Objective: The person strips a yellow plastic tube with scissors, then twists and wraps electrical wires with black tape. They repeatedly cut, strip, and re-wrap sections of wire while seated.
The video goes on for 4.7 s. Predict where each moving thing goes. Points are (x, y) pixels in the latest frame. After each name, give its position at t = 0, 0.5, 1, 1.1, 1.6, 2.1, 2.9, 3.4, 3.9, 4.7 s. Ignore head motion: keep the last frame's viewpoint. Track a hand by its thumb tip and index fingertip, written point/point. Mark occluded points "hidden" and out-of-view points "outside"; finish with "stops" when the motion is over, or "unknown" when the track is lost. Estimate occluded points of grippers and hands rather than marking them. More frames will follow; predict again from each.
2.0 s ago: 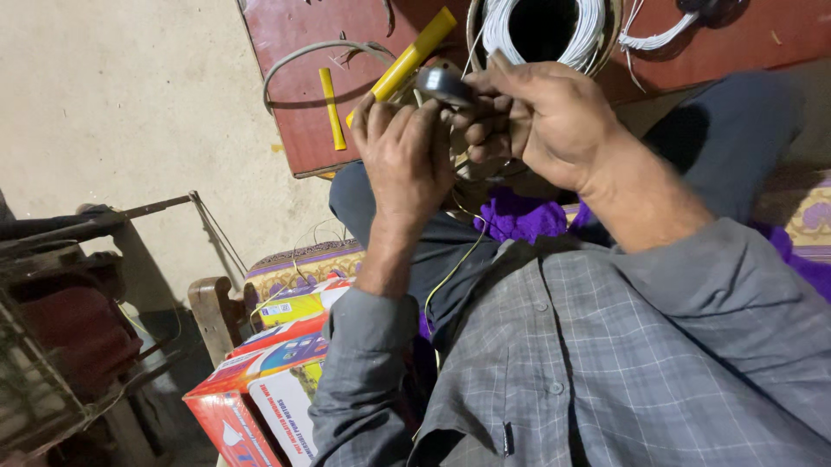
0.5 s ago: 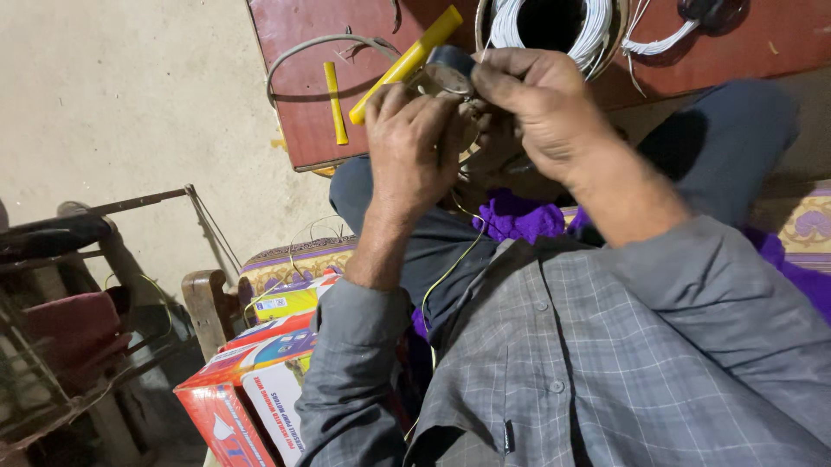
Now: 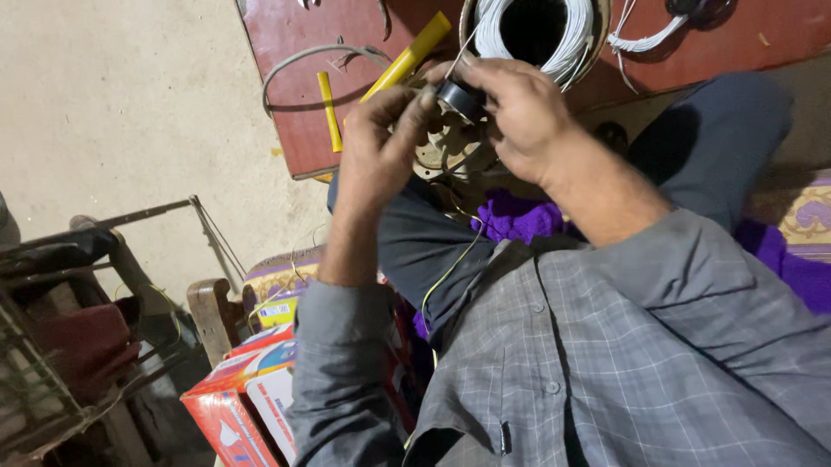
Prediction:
black electrical tape roll: (460, 101) (462, 114) (430, 67) (430, 77) (470, 108) (448, 75) (506, 96) (502, 85) (531, 103) (476, 93)
spliced lead wire with black-taped joint: (443, 86) (439, 95) (442, 96) (442, 96) (446, 97) (422, 107) (473, 100) (476, 67) (487, 85) (473, 103)
left hand: (430, 100)/(428, 118) (428, 105)/(425, 101) (442, 112)/(435, 97) (448, 112)/(439, 96) (443, 108)/(438, 96) (504, 156)/(492, 125) (541, 146)/(459, 89) (505, 87)/(481, 48) (518, 102)/(516, 98) (514, 123)/(438, 80)
right hand: (470, 65)/(443, 78) (460, 84)/(442, 99) (465, 56)/(452, 74) (447, 57)/(440, 77) (473, 139)/(485, 105) (475, 102)/(445, 78) (453, 65)/(483, 41) (511, 49)/(488, 50) (535, 65)/(513, 68) (483, 73)/(518, 59)

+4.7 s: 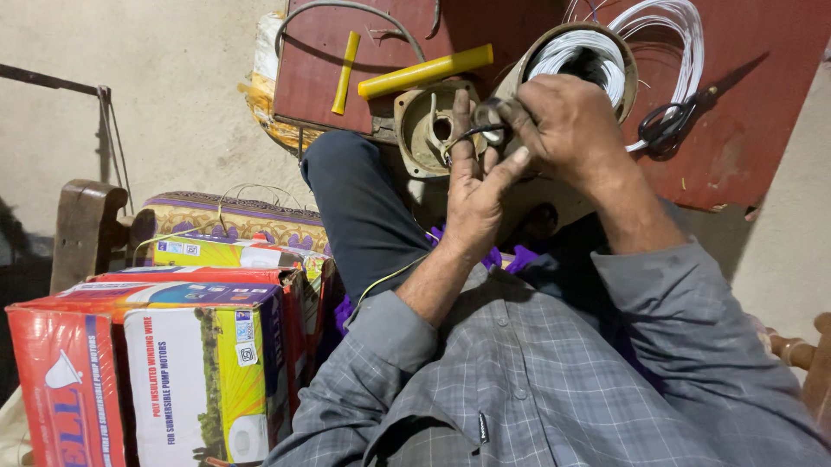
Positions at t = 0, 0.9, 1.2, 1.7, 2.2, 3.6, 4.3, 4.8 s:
black electrical tape roll: (492, 121) (521, 160) (505, 130) (512, 158) (524, 168) (499, 160) (480, 129) (510, 158)
spliced lead wire with black-taped joint: (483, 128) (492, 139) (485, 136) (489, 141) (504, 145) (490, 139) (489, 143) (488, 146)
left hand: (518, 158)/(464, 94) (512, 148)/(526, 152) (491, 131)/(510, 144) (514, 183)/(481, 106) (513, 166)/(518, 155) (493, 162)/(500, 134) (457, 149)/(493, 144) (476, 159)/(488, 121)
right hand: (504, 107)/(532, 110) (541, 141)/(522, 126) (530, 143)/(522, 123) (501, 120)/(523, 124) (528, 143)/(516, 134) (511, 142)/(497, 125) (501, 151)/(506, 134) (497, 136)/(504, 124)

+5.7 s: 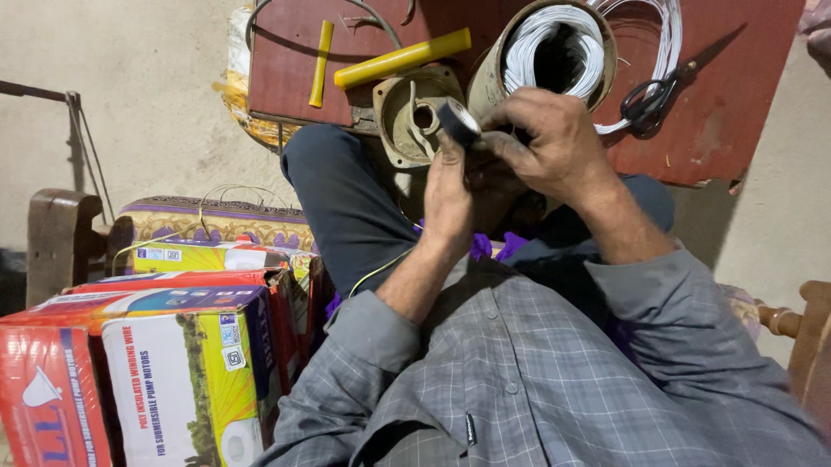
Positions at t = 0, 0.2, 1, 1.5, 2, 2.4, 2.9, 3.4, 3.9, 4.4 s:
black electrical tape roll: (457, 123) (464, 135) (487, 175) (462, 132) (475, 158) (485, 178) (460, 156) (476, 169) (491, 182) (464, 158)
left hand: (446, 142)/(484, 140) (447, 146)/(452, 113) (481, 164)/(494, 156) (441, 149)/(491, 164) (464, 161)/(478, 134) (480, 171)/(487, 158) (454, 159)/(483, 175) (450, 167)/(484, 145) (480, 175)/(495, 161) (452, 160)/(486, 173)
right hand: (476, 140)/(490, 125) (464, 124)/(494, 126) (491, 150)/(481, 138) (476, 156)/(499, 138) (464, 144)/(489, 133) (486, 157)/(474, 144) (484, 169)/(487, 152) (466, 146)/(499, 141) (493, 160)/(485, 147) (486, 170)/(491, 147)

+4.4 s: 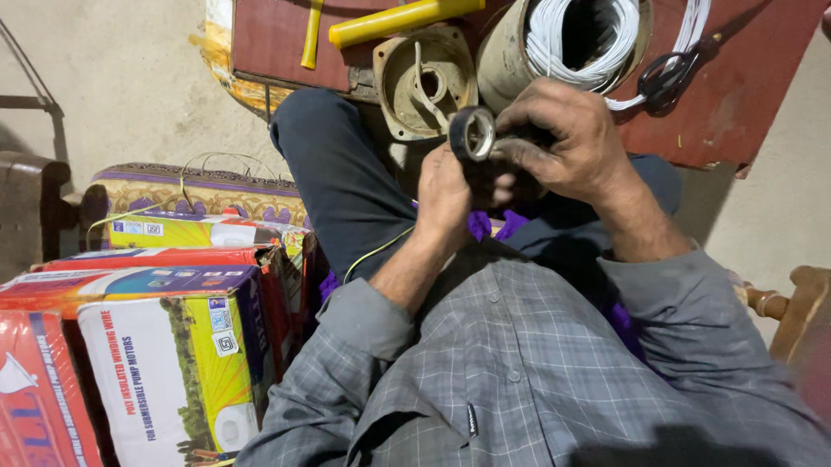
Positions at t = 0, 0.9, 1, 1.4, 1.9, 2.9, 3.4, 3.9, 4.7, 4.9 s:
black electrical tape roll: (471, 134) (481, 149) (473, 137) (441, 81) (459, 102) (459, 109) (472, 134) (487, 167) (687, 124) (697, 130)
spliced lead wire with black-taped joint: (492, 132) (496, 126) (495, 122) (484, 92) (481, 95) (480, 97) (478, 98) (479, 97) (479, 113) (476, 109)
left hand: (458, 135)/(493, 150) (491, 175)/(485, 167) (473, 165)/(464, 155) (438, 97)/(411, 55) (438, 95)/(440, 80) (437, 108)/(444, 83) (442, 119)/(424, 72) (445, 106)/(448, 97) (440, 117)/(455, 132) (450, 138)/(455, 123)
right hand: (497, 148)/(503, 123) (503, 124)/(505, 106) (505, 123)/(504, 105) (552, 82)/(562, 56) (495, 111)/(492, 88) (490, 113)/(486, 85) (466, 124)/(448, 104) (475, 177)/(454, 184) (705, 104)/(697, 104) (711, 107)/(703, 112)

